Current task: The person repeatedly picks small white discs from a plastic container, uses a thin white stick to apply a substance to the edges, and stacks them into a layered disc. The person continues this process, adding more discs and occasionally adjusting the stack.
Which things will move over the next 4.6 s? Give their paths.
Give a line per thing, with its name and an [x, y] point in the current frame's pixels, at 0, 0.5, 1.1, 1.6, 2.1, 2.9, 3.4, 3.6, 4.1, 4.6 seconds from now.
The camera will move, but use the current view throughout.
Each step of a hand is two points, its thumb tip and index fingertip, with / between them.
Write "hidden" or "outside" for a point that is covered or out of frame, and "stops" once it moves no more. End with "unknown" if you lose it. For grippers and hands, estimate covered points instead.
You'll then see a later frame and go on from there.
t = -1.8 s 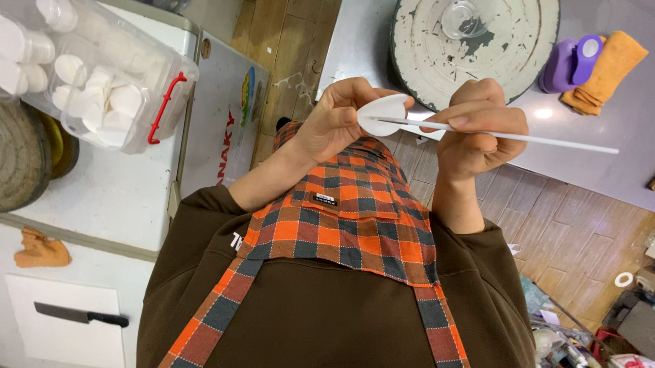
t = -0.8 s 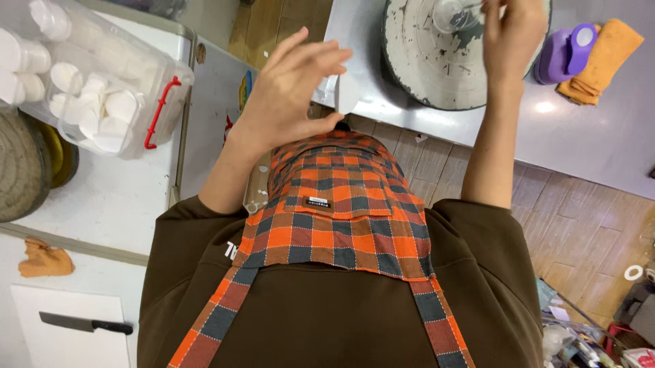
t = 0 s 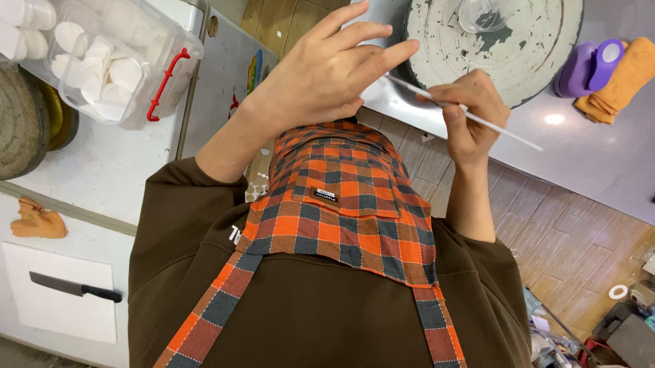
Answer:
thin white brush stick: [464, 112] [444, 116] [347, 52] [265, 50] [231, 55] [129, 59] [133, 60] [132, 61] [136, 65] [149, 65]
white layered disc stack: hidden hidden [307, 79] [251, 57] [218, 66] [85, 86] [89, 88] [88, 89] [91, 91] [102, 95]
left hand: [354, 71]/[405, 45] [345, 69]/[399, 38] [305, 101]/[282, 37] [85, 77]/[77, 73] [87, 77]/[77, 79] [63, 100]/[60, 109] [68, 104]/[62, 112] [66, 104]/[60, 113] [70, 106]/[65, 116] [78, 98]/[66, 86]
right hand: [448, 102]/[438, 97] [426, 108]/[418, 107] [339, 69]/[343, 67] [258, 54]/[263, 54] [223, 61]/[229, 60] [110, 82]/[115, 75] [114, 84]/[119, 77] [114, 85]/[119, 78] [118, 88]/[120, 82] [128, 89]/[134, 83]

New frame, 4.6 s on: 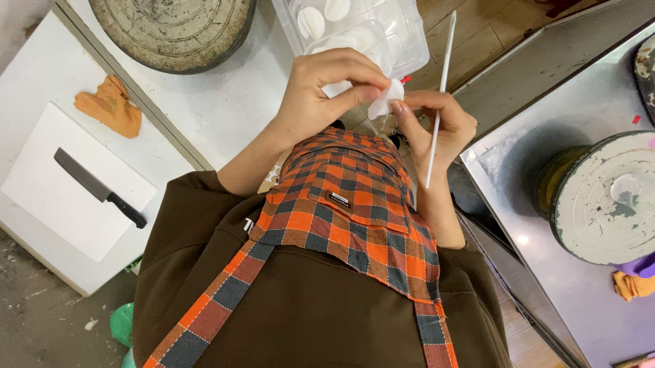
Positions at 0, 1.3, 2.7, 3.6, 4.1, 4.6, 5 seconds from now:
thin white brush stick: [441, 99] [438, 113] [376, 80] [426, 70] [437, 55] [418, 76] [428, 74]
white layered disc stack: [387, 98] [389, 124] hidden hidden hidden hidden hidden
white layered disc stack: hidden hidden hidden [371, 70] [360, 56] [378, 78] [383, 69]
left hand: [381, 96]/[386, 84] [379, 125]/[372, 120] [326, 40]/[322, 37] [338, 61]/[333, 56] [356, 48]/[358, 42] [359, 69]/[367, 61] [358, 55]/[361, 56]
right hand: [397, 101]/[407, 100] [397, 117]/[406, 120] [351, 83]/[366, 75] [386, 69]/[409, 72] [404, 55]/[414, 54] [388, 75]/[385, 66] [402, 69]/[403, 62]

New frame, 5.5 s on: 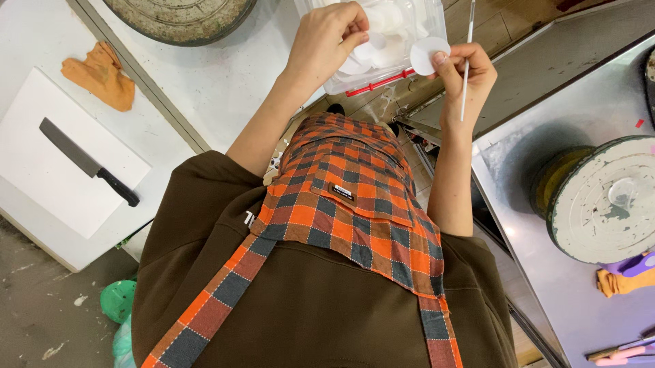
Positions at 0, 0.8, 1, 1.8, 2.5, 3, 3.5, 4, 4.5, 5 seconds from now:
thin white brush stick: [468, 57] [446, 67] [456, 68] [459, 68] [438, 74] [484, 76] [475, 76] [469, 75] [473, 82] [459, 75]
white layered disc stack: [429, 55] [410, 60] [422, 58] [426, 59] [390, 70] [443, 71] [429, 76] [404, 78] [405, 79] [402, 64]
left hand: [374, 31]/[369, 23] [369, 32]/[366, 20] [382, 55]/[388, 20] [369, 70]/[374, 38] [376, 54]/[395, 37] [363, 28]/[359, 19] [349, 15]/[346, 15] [381, 54]/[390, 40] [390, 73]/[394, 51] [387, 48]/[393, 27]
right hand: [436, 49]/[441, 51] [419, 55]/[420, 54] [432, 54]/[431, 55] [435, 56]/[434, 58] [406, 72]/[411, 68] [453, 70]/[461, 71] [444, 72]/[450, 72] [426, 74]/[439, 72] [426, 76]/[437, 75] [426, 74]/[429, 69]

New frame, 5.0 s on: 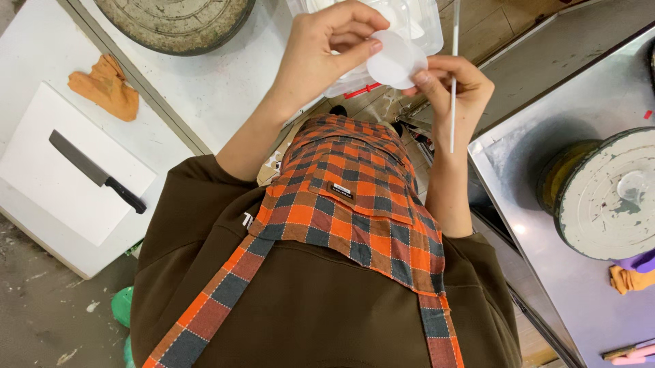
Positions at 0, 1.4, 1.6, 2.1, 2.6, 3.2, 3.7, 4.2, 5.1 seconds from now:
thin white brush stick: [454, 70] [446, 78] [453, 90] [484, 101] [522, 149] outside outside outside outside
white layered disc stack: [396, 60] [418, 104] [433, 128] [433, 98] [443, 123] [539, 189] [563, 207] [583, 208] [554, 183]
left hand: [380, 45]/[384, 23] [399, 85]/[423, 74] [408, 123]/[430, 100] [415, 130]/[434, 92] [422, 151]/[441, 113] [526, 194]/[539, 173] [551, 207]/[560, 195] [571, 200]/[583, 197] [534, 176]/[549, 170]
right hand: [421, 70]/[423, 65] [460, 108]/[437, 102] [494, 118]/[452, 112] [447, 101]/[456, 95] [427, 142]/[454, 140] [640, 261]/outside outside outside outside/[642, 217]

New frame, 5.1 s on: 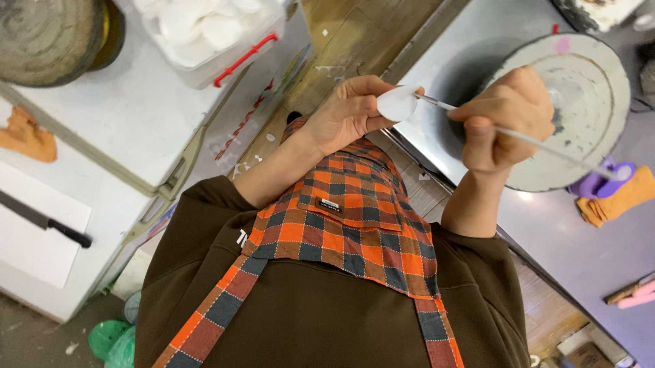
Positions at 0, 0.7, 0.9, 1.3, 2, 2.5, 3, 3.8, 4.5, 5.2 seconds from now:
thin white brush stick: [517, 135] [251, 1] outside [247, 14] [230, 26] [226, 43] [229, 27] [356, 116] [472, 194] [542, 188]
white layered disc stack: [397, 103] [217, 80] [194, 73] [177, 46] [183, 47] [184, 59] [193, 48] [306, 121] [436, 176] [452, 181]
left hand: [372, 101]/[391, 92] [194, 83]/[216, 72] [170, 77]/[194, 66] [146, 56]/[180, 12] [162, 63]/[180, 13] [175, 90]/[188, 51] [179, 51]/[194, 40] [291, 125]/[287, 104] [444, 181]/[439, 165] [449, 173]/[457, 169]
right hand: [480, 116]/[463, 109] outside outside [224, 28]/[232, 25] [192, 56]/[191, 47] [192, 71]/[183, 59] [194, 51]/[190, 45] [304, 112]/[325, 118] [441, 184]/[455, 176] [535, 177]/[530, 162]

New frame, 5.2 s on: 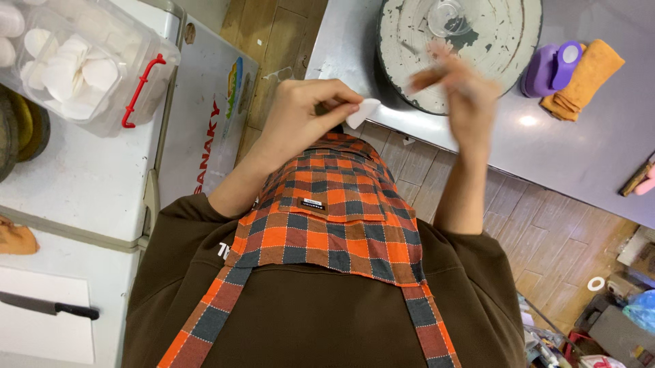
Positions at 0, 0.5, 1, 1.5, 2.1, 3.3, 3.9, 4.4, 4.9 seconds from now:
thin white brush stick: [450, 80] [486, 4] [456, 122] [441, 111] [385, 52] [161, 67] [157, 71] [82, 65] [76, 64]
white layered disc stack: [362, 112] [340, 107] [351, 83] [355, 92] [318, 97] [141, 83] [135, 89] [33, 79] [24, 79]
left hand: [356, 106]/[361, 98] [327, 99]/[329, 86] [338, 71]/[344, 61] [343, 80]/[348, 68] [305, 87]/[307, 72] [58, 72]/[28, 69] [44, 66]/[31, 70] [2, 82]/[5, 87] outside
right hand: [438, 71]/[428, 59] outside [439, 124]/[437, 112] [423, 112]/[422, 96] [381, 74]/[366, 64] [143, 76]/[149, 69] [138, 80]/[143, 72] [56, 73]/[60, 70] [48, 72]/[54, 68]

